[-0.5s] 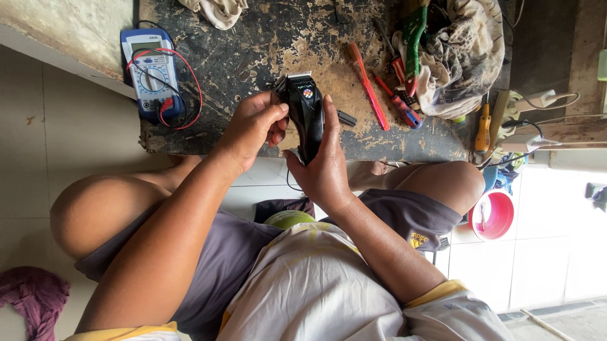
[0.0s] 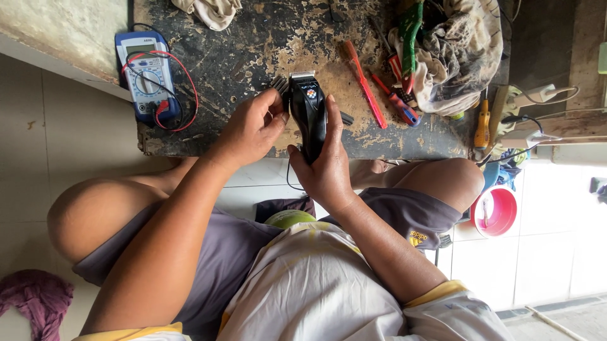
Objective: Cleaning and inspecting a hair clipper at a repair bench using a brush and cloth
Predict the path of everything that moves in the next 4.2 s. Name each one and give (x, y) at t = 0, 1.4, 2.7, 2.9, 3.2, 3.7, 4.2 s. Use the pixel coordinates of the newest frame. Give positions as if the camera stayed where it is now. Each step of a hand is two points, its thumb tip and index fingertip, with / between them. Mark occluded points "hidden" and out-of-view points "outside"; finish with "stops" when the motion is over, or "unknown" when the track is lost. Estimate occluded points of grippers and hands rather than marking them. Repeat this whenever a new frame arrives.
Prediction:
black hair clipper: (308, 115) (347, 132) (320, 127) (320, 127) (313, 124) (309, 120) (303, 125)
black clipper comb guard: (279, 85) (287, 84) (306, 79) (306, 79) (301, 78) (295, 74) (285, 85)
left hand: (283, 114)/(285, 112) (296, 98)/(280, 77) (293, 91)/(303, 81) (290, 93)/(303, 84) (291, 92)/(304, 86) (289, 87)/(296, 79) (283, 95)/(285, 92)
right hand: (290, 153)/(333, 101) (324, 162)/(370, 118) (313, 155)/(342, 109) (308, 158)/(341, 110) (301, 152)/(335, 104) (300, 146)/(331, 103) (292, 152)/(321, 107)

